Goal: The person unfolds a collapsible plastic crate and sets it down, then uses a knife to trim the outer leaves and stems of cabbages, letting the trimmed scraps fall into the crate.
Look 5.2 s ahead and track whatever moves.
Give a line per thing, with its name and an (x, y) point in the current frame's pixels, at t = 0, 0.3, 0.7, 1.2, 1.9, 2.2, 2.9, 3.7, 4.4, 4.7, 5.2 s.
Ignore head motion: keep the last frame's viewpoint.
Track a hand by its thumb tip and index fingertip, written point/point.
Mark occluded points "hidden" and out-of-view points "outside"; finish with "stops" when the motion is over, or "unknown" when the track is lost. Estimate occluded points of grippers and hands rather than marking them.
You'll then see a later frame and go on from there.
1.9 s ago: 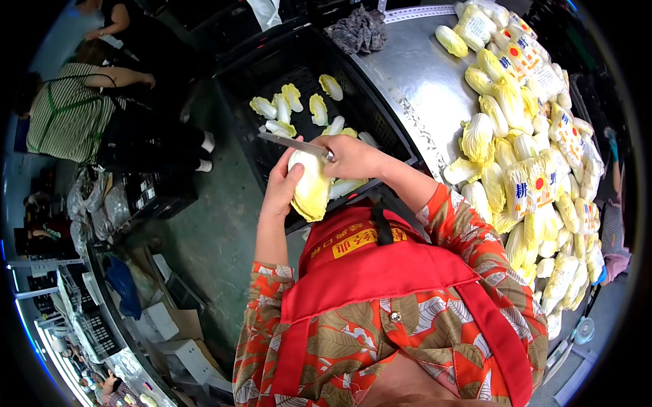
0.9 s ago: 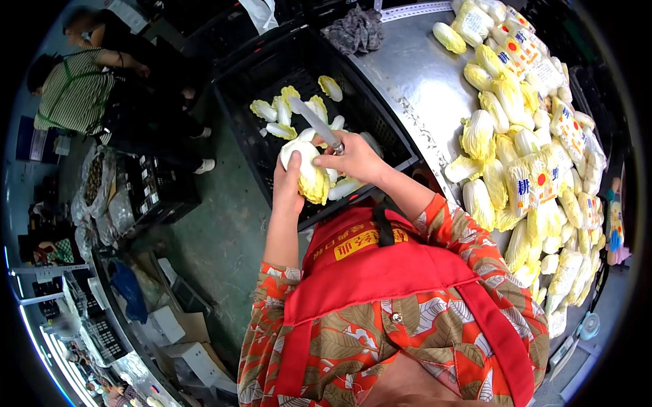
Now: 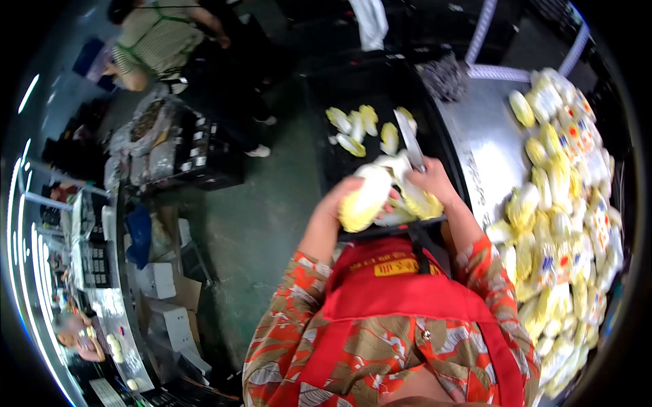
baby napa cabbage: (365, 198) (363, 184) (370, 192) (373, 177) (361, 173) (380, 176) (379, 186) (386, 184) (383, 178) (388, 180) (374, 185)
steel kitchen knife: (411, 141) (415, 134) (389, 145) (392, 145) (413, 136) (401, 147) (385, 156) (399, 155) (401, 157) (403, 160) (422, 131)
left hand: (361, 178)/(388, 177) (357, 165)/(376, 154) (367, 169)/(396, 171) (367, 161)/(373, 156) (350, 155)/(371, 148) (371, 163)/(376, 159) (374, 176)/(376, 168) (379, 170)/(382, 156) (388, 173)/(381, 156) (401, 184)/(384, 156) (356, 155)/(380, 154)
right hand: (408, 175)/(404, 165) (404, 164)/(408, 157) (395, 175)/(387, 163) (387, 180)/(389, 163) (407, 164)/(419, 141) (391, 177)/(390, 176) (396, 184)/(395, 167) (391, 188)/(399, 169) (392, 188)/(400, 165) (394, 188)/(397, 171) (412, 160)/(423, 137)

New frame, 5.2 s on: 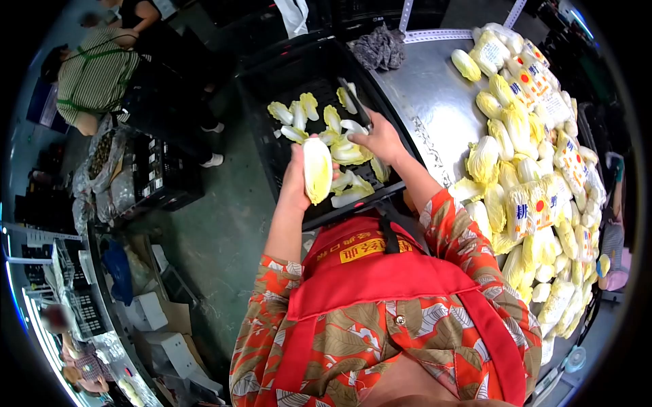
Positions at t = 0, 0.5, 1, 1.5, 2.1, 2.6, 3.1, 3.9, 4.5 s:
baby napa cabbage: (317, 169) (328, 161) (324, 176) (320, 171) (330, 161) (328, 160) (335, 167) (336, 153) (336, 155)
steel kitchen knife: (358, 105) (331, 125) (334, 132) (357, 106) (352, 131) (351, 128) (346, 132) (375, 143) (336, 158)
left hand: (291, 143)/(318, 137) (327, 155)/(321, 139) (327, 163)/(326, 148) (326, 158)/(323, 146) (330, 145)/(338, 135) (333, 148)/(329, 137) (344, 155)/(341, 142) (355, 158)/(345, 144) (354, 163)/(342, 146)
right hand: (353, 135)/(360, 110) (333, 160)/(337, 140) (349, 155)/(341, 138) (350, 140)/(351, 127) (342, 172)/(340, 150) (341, 167)/(342, 144) (358, 152)/(353, 135) (377, 152)/(374, 145) (365, 161)/(365, 154)

